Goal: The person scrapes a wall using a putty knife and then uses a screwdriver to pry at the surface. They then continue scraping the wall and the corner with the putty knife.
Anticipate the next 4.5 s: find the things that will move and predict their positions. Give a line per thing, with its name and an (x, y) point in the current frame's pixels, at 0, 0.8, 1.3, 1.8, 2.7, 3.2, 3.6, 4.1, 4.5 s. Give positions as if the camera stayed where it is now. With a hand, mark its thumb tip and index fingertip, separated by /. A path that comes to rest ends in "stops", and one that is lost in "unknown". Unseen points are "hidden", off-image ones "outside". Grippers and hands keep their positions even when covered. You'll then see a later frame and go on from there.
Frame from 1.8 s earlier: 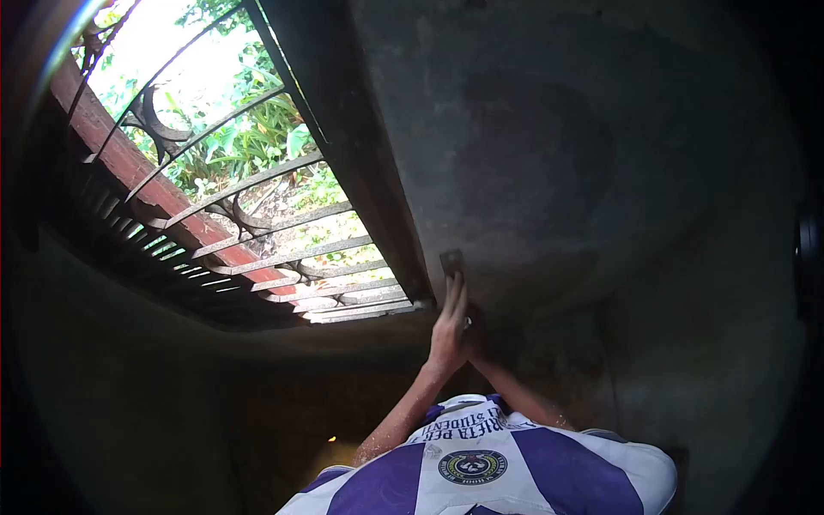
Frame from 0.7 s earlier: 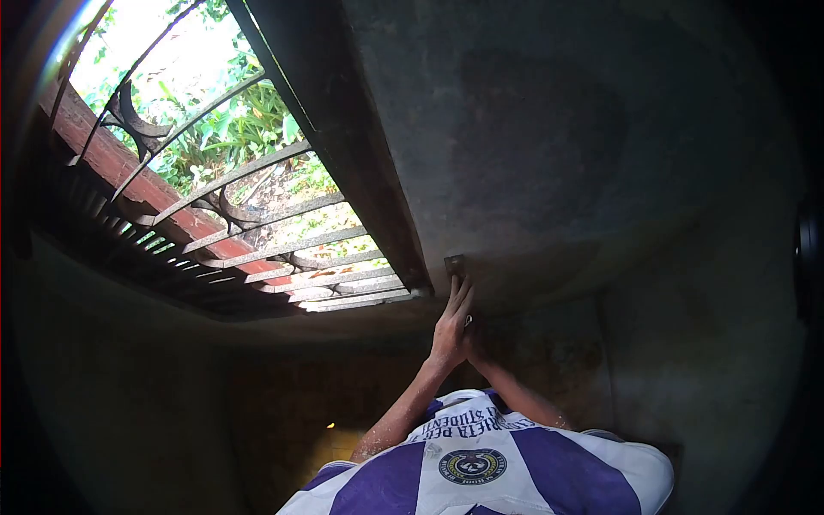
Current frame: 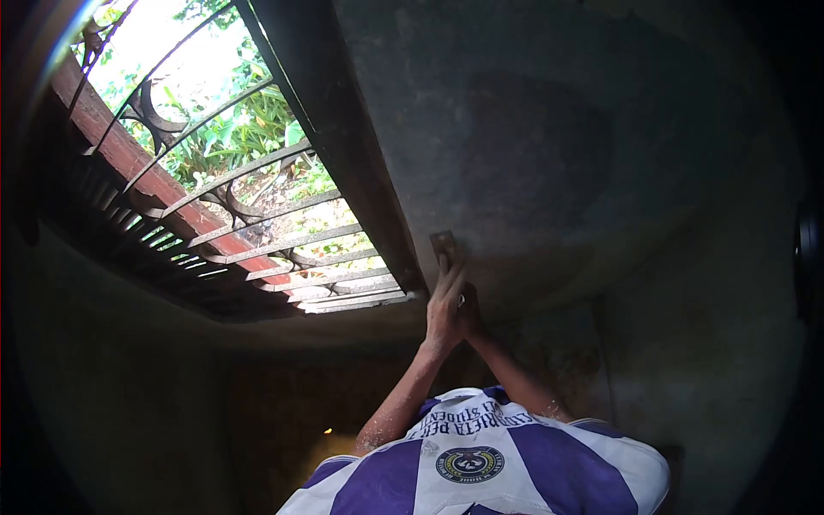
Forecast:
putty knife with dark blue and yellow handle: (452, 267) (455, 290) (492, 283) (579, 285) (694, 301) (723, 273) (743, 239) (770, 182) (778, 166)
small rolled piece of sandpaper: (461, 300) (463, 310) (481, 322) (516, 311) (659, 299) (710, 284) (736, 266) (762, 213) (774, 189)
left hand: (465, 294)/(464, 264) (464, 314)/(465, 279) (493, 317)/(491, 284) (537, 301)/(532, 274) (672, 302)/(672, 297) (712, 276)/(722, 261) (737, 262)/(748, 244) (763, 214)/(774, 194) (775, 191)/(783, 174)
right hand: (442, 294)/(442, 279) (438, 338)/(441, 306) (491, 311)/(496, 299) (579, 312)/(576, 300) (699, 318)/(694, 307) (726, 294)/(725, 284) (741, 258)/(744, 247) (770, 200)/(770, 193) (775, 178)/(775, 179)

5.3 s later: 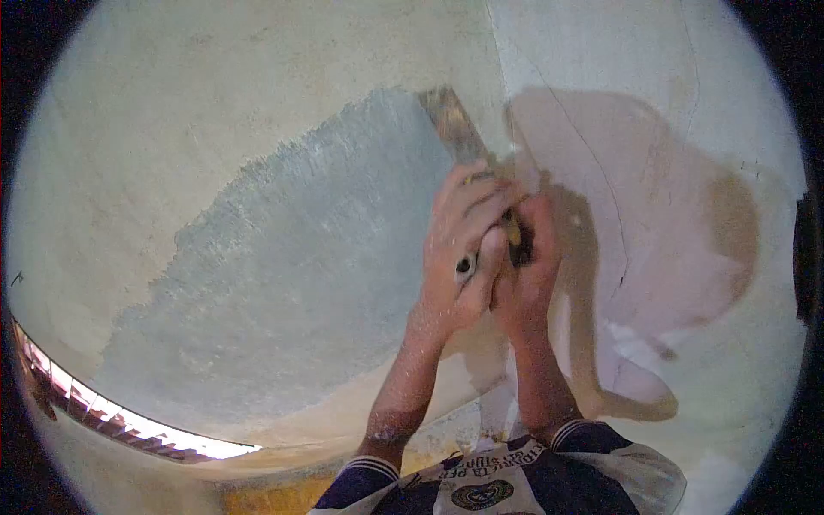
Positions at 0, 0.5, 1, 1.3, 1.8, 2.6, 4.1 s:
putty knife with dark blue and yellow handle: (479, 170) (487, 192) (488, 178) (479, 195) (491, 165) (488, 171) (469, 153)
small rolled piece of sandpaper: (466, 267) (474, 288) (479, 267) (479, 281) (497, 261) (493, 259) (489, 219)
left hand: (510, 240)/(513, 197) (516, 248)/(522, 207) (523, 241)/(530, 191) (523, 247)/(528, 195) (533, 226)/(539, 173) (524, 227)/(533, 179) (514, 210)/(523, 166)
right hand: (492, 230)/(502, 220) (502, 238)/(509, 223) (502, 237)/(516, 194) (504, 235)/(519, 198) (515, 220)/(527, 193) (509, 216)/(521, 190) (507, 204)/(508, 193)

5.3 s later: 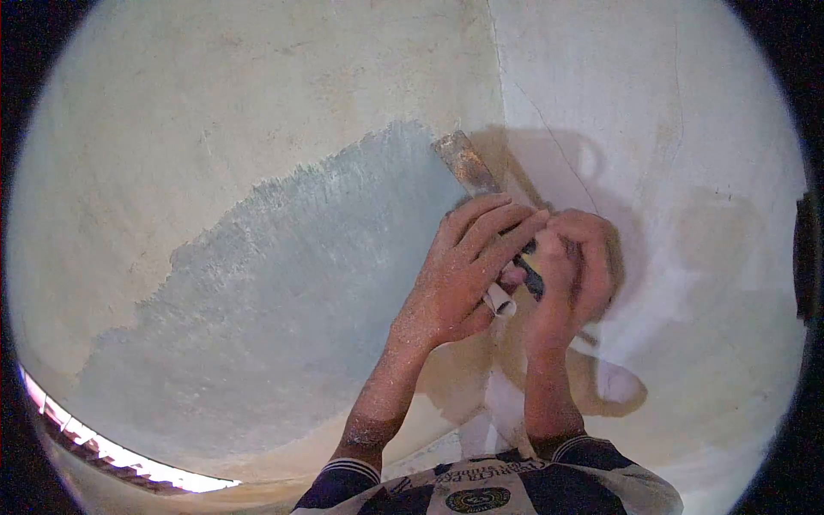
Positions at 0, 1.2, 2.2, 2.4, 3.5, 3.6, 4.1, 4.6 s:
putty knife with dark blue and yellow handle: (493, 209) (494, 216) (488, 216) (502, 214) (504, 210) (507, 204) (501, 215) (509, 213)
small rolled piece of sandpaper: (500, 301) (536, 271) (518, 278) (531, 275) (544, 269) (542, 268) (530, 268) (538, 262)
left hand: (506, 275)/(532, 216) (541, 261)/(534, 237) (535, 257)/(525, 241) (545, 254)/(533, 237) (558, 259)/(540, 240) (555, 259)/(539, 241) (548, 256)/(531, 246) (557, 241)/(542, 237)
right hand: (554, 238)/(551, 235) (589, 294)/(592, 277) (588, 321)/(580, 296) (645, 334)/(622, 300) (587, 300)/(597, 280) (593, 292)/(598, 270) (657, 330)/(637, 314) (619, 303)/(627, 285)

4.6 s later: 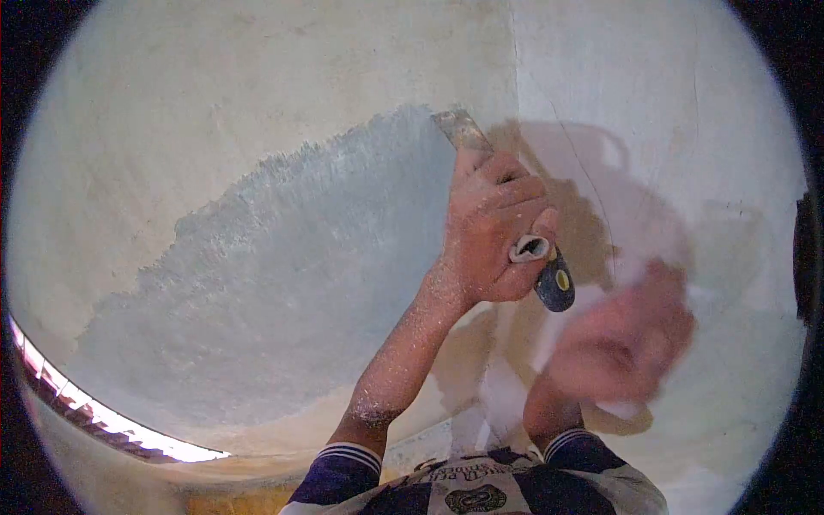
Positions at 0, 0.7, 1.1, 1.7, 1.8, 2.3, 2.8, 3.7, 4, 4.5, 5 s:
putty knife with dark blue and yellow handle: (503, 197) (511, 203) (508, 191) (507, 193) (508, 195) (489, 205) (487, 207) (496, 193) (490, 190) (494, 174) (501, 185)
small rolled piece of sandpaper: (529, 248) (536, 257) (537, 251) (533, 256) (534, 254) (509, 266) (507, 269) (522, 251) (513, 253) (531, 239) (523, 251)
left hand: (549, 229)/(535, 224) (551, 246)/(535, 237) (539, 237)/(529, 224) (544, 229)/(532, 219) (550, 228)/(540, 217) (536, 240)/(527, 237) (530, 244)/(521, 239) (542, 229)/(525, 225) (534, 233)/(524, 221) (544, 222)/(533, 215) (548, 230)/(539, 216)
right hand: (609, 298)/(619, 281) (640, 319)/(625, 301) (621, 272)/(613, 269) (627, 298)/(613, 285) (635, 313)/(629, 296) (592, 284)/(616, 257) (559, 311)/(581, 277) (570, 288)/(565, 264) (593, 284)/(587, 280) (578, 264)/(580, 239) (676, 315)/(656, 289)

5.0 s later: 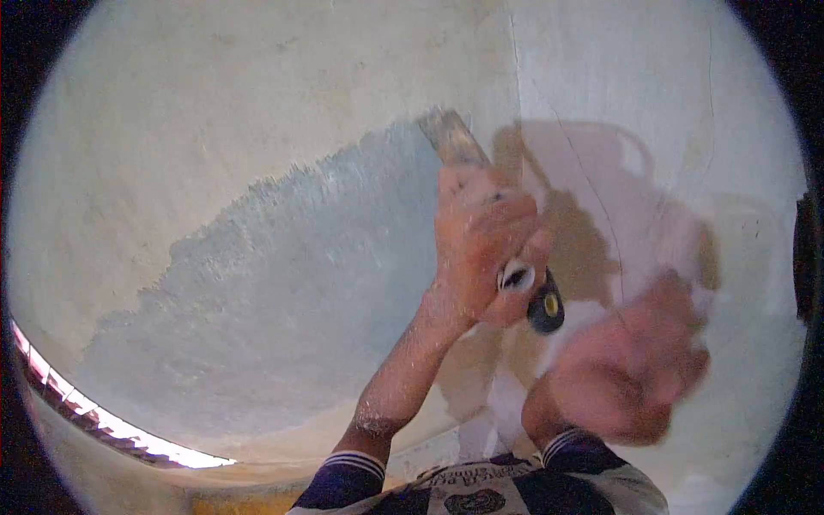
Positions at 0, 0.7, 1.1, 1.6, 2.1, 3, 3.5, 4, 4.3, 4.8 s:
putty knife with dark blue and yellow handle: (492, 207) (494, 212) (511, 202) (502, 206) (514, 198) (518, 211) (518, 229) (503, 234) (495, 223) (510, 221)
small rolled piece of sandpaper: (515, 277) (510, 275) (539, 265) (525, 271) (548, 255) (545, 289) (533, 319) (511, 304) (513, 295) (535, 285)
left hand: (541, 255)/(532, 240) (542, 254)/(535, 243) (556, 247)/(546, 239) (549, 248)/(539, 237) (560, 256)/(552, 234) (572, 251)/(555, 243) (570, 265)/(553, 259) (551, 264)/(537, 263) (558, 256)/(541, 254) (563, 259)/(552, 250)
right hand: (675, 347)/(656, 318) (586, 291)/(598, 269) (591, 297)/(587, 279) (584, 301)/(593, 297) (618, 308)/(618, 292) (646, 342)/(629, 335) (678, 357)/(645, 352) (623, 385)/(607, 364) (597, 332)/(607, 321) (602, 305)/(591, 277)

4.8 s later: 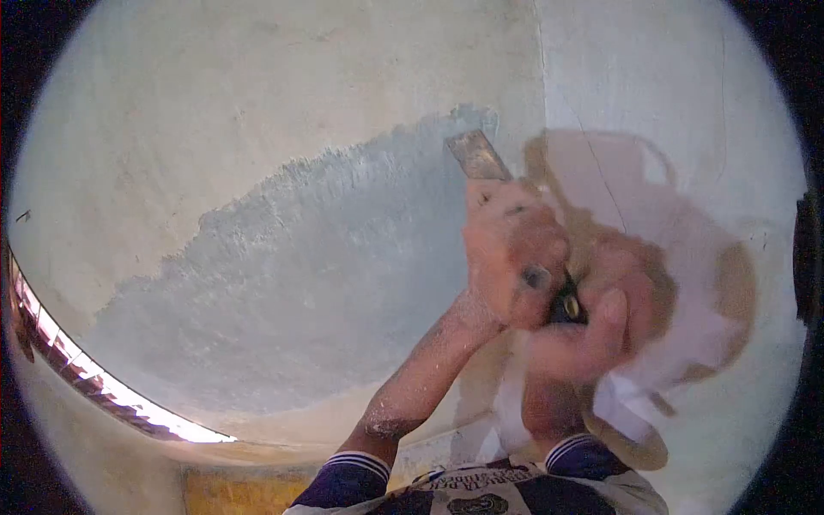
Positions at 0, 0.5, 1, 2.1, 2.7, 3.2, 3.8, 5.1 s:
putty knife with dark blue and yellow handle: (512, 216) (520, 221) (516, 234) (517, 203) (490, 210) (486, 225) (493, 223) (503, 300)
small rolled piece of sandpaper: (533, 277) (535, 287) (530, 302) (535, 281) (487, 304) (483, 303) (485, 292) (503, 356)
left hand: (559, 254)/(551, 246) (564, 269)/(553, 255) (550, 287)/(548, 264) (554, 268)/(553, 236) (544, 268)/(524, 250) (534, 277)/(516, 253) (539, 265)/(522, 245) (525, 342)/(524, 327)
right hand: (592, 298)/(585, 273) (602, 322)/(594, 293) (568, 332)/(574, 321) (550, 290)/(542, 282) (527, 295)/(543, 331) (506, 306)/(525, 329) (508, 297)/(524, 319) (533, 338)/(527, 337)

